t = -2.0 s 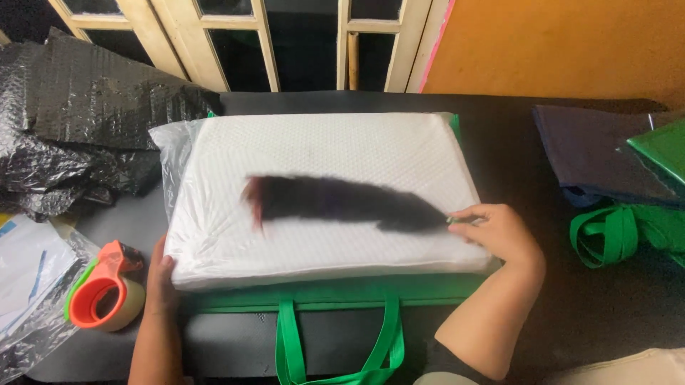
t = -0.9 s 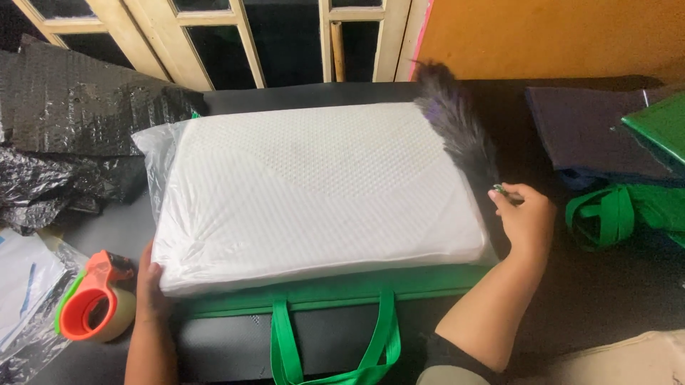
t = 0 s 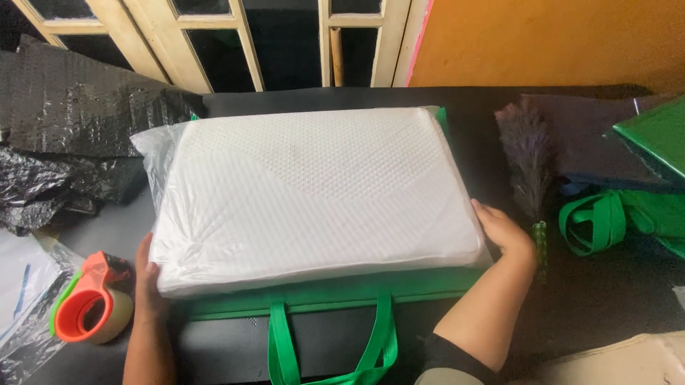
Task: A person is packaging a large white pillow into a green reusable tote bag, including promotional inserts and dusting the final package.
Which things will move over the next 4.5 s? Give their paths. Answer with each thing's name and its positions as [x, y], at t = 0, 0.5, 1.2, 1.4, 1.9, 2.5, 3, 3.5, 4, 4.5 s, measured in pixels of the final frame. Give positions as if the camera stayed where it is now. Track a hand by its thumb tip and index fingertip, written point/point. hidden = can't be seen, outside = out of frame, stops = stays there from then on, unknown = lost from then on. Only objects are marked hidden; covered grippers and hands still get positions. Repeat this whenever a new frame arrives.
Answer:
white pillow in plastic wrap: [318, 195] [305, 180] [304, 176] [312, 218] [320, 231] [333, 172] [333, 166] [421, 296] [438, 319] [461, 315]
green tote bag with clear window: [326, 289] [326, 289] [326, 289] [326, 289] [326, 289] [298, 175] [285, 177] [264, 180] [293, 185] [297, 185]
left hand: [153, 266]/[154, 234] [4, 313]/[51, 230] [141, 204]/[153, 200] [142, 215]/[156, 218] [175, 209]/[183, 214] [215, 205]/[222, 215] [199, 205]/[212, 221] [223, 216]/[222, 221] [331, 273]/[347, 250] [323, 188]/[332, 195]
right hand: [475, 200]/[472, 206] [524, 219]/[517, 167] [437, 178]/[451, 177] [467, 221]/[472, 215] [430, 302]/[484, 257] [445, 181]/[476, 162] [293, 224]/[298, 196] [546, 362]/[510, 345] [439, 326]/[468, 311] [474, 328]/[482, 365]

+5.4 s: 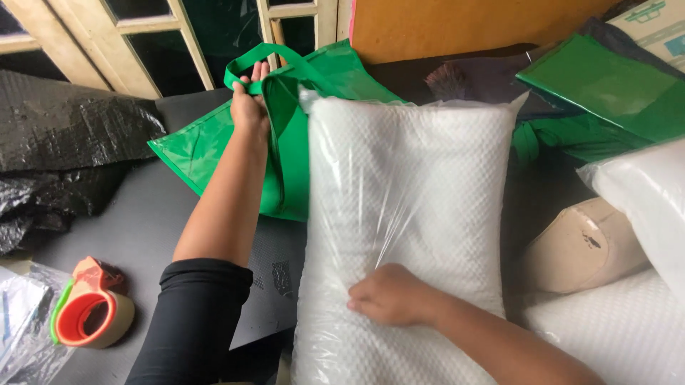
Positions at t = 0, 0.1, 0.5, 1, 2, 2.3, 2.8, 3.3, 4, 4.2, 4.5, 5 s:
white pillow in plastic wrap: [405, 251] [396, 248] [390, 268] [363, 223] [366, 217] [366, 198] [350, 176] [343, 169] [287, 150] [282, 152] [275, 183] [269, 178]
green tote bag with clear window: [273, 139] [274, 137] [274, 148] [275, 136] [288, 130] [280, 129] [265, 128] [270, 147] [252, 145] [254, 150] [255, 165] [256, 184]
left hand: [236, 85]/[245, 80] [235, 69]/[244, 63] [292, 152]/[281, 129] [229, 248]/[218, 230] [230, 252]/[231, 255] [255, 256]/[246, 247] [282, 252]/[274, 245] [261, 259]/[252, 253] [270, 273]/[260, 274] [251, 288]/[238, 292] [162, 302]/[145, 305] [351, 295]/[359, 284]
right hand: [351, 304]/[374, 307] [344, 314]/[374, 315] [350, 230]/[358, 239] [353, 142]/[364, 150] [295, 329]/[293, 284] [324, 287]/[328, 264] [302, 247]/[298, 240] [313, 289]/[303, 272] [263, 238]/[252, 226] [248, 266]/[245, 259] [311, 275]/[286, 266] [387, 151]/[390, 145]

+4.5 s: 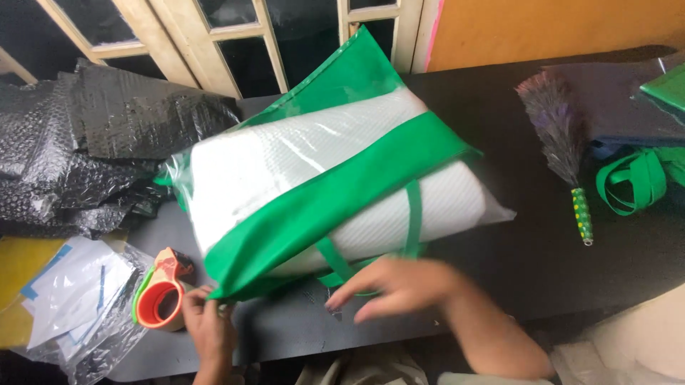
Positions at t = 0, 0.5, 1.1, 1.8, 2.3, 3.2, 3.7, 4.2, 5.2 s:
white pillow in plastic wrap: [334, 187] [329, 183] [329, 167] [340, 168] [334, 171] stops
green tote bag with clear window: [316, 176] [317, 185] [326, 188] [342, 188] [346, 187] [353, 190] [366, 191] [367, 189] [329, 194]
blue and white promotional leaflet: hidden hidden hidden hidden hidden hidden hidden [74, 283] [356, 281]
clear plastic bag of leaflets: [80, 297] [80, 297] [80, 297] [80, 297] [73, 295] [59, 292] [67, 284] [68, 279] [73, 291]
left hand: [220, 297]/[206, 297] [401, 332]/[410, 322] [456, 275]/[471, 248] [147, 309]/[134, 293] [113, 304]/[86, 304] [95, 324]/[108, 298] [107, 305]/[107, 297] [118, 275]/[116, 277] [298, 285]/[306, 287]
right hand: [360, 309]/[336, 293] [458, 165]/[461, 158] [494, 245]/[491, 238] [515, 238]/[517, 237] [514, 233]/[519, 238] [516, 233]/[522, 236] [527, 230]/[529, 231] [524, 226]/[528, 230] [394, 297]/[385, 275]

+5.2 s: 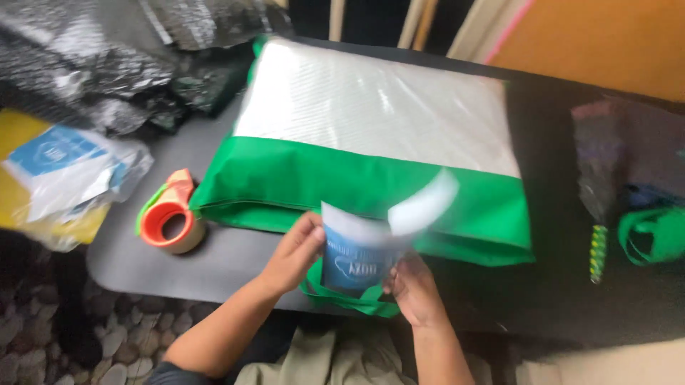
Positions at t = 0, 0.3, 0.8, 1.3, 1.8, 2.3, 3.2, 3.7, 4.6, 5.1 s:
dark feather duster with green handle: [599, 184] [599, 184] [599, 184] [599, 184] [599, 184] [599, 184] [599, 184] [599, 184] [603, 182] [419, 93]
green tote bag with clear window: [366, 153] [366, 153] [364, 150] [376, 159] [387, 167] [379, 157] [378, 156] [374, 158] [373, 161] [369, 161]
blue and white promotional leaflet: [369, 244] [447, 246] [457, 321] [437, 333] [378, 165] [397, 149] [393, 134] stops
left hand: [316, 230]/[322, 236] [318, 294]/[325, 266] [305, 304]/[325, 270] [332, 310]/[319, 293] [352, 346]/[349, 337] [220, 234]/[215, 215] [209, 226]/[201, 215] [184, 211]/[174, 212] [221, 166]/[205, 149] [232, 142]/[235, 123]
right hand: [401, 269]/[396, 246] [462, 277]/[466, 262] [484, 337]/[475, 322] [463, 340]/[455, 327] [402, 200]/[405, 196] [370, 224]/[397, 211] [215, 241]/[224, 233] [252, 236]/[259, 240] [595, 247]/[627, 248] [487, 164]/[487, 145]

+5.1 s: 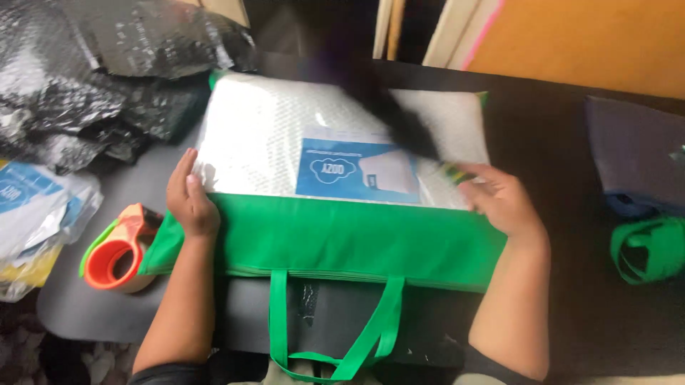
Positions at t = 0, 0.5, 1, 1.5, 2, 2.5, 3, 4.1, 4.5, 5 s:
dark feather duster with green handle: [391, 112] [341, 115] [300, 128] [325, 130] [365, 128] [374, 151] [393, 185] [420, 170] [407, 185] [529, 177]
left hand: [189, 178]/[193, 157] [160, 183]/[161, 153] [159, 179]/[147, 159] [163, 183]/[160, 157] [163, 181]/[169, 158] [166, 181]/[177, 162] [165, 182]/[179, 164] [175, 181]/[181, 164] [193, 219]/[157, 197] [195, 222]/[174, 213]
right hand: [464, 189]/[464, 167] [414, 171]/[415, 155] [401, 174]/[397, 159] [437, 183]/[436, 165] [462, 191]/[464, 177] [478, 198]/[470, 196] [500, 214]/[490, 212] [516, 217]/[508, 208] [513, 220]/[503, 213] [543, 228]/[550, 220]

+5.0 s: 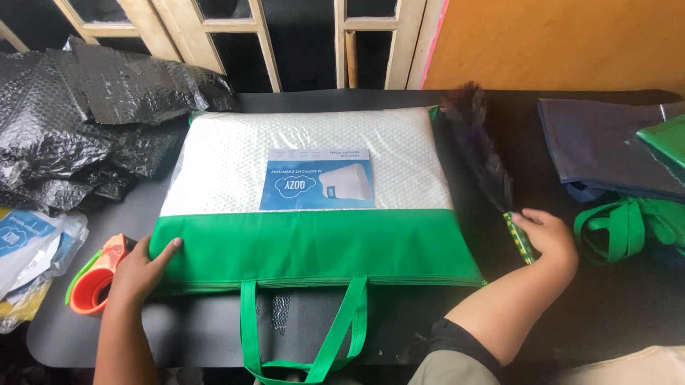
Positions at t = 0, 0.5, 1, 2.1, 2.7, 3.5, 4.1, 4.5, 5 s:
dark feather duster with green handle: [490, 173] [484, 155] hidden [336, 135] [262, 198] [349, 118] [360, 140] [402, 130] [411, 134]
green tote bag with clear window: [312, 201] [319, 215] [308, 100] [322, 168] stops
left hand: [177, 240]/[161, 236] [98, 250]/[102, 230] [176, 178]/[120, 143] [171, 220]/[179, 219] [174, 211]/[172, 194] [176, 208]/[191, 203] stops
right hand: [510, 219]/[518, 212] [493, 215]/[481, 206] [457, 201]/[476, 158] [422, 198]/[423, 178] [370, 189]/[358, 178] [394, 168]/[391, 153] [444, 184]/[443, 172] [448, 176]/[446, 165] [465, 182]/[464, 171]

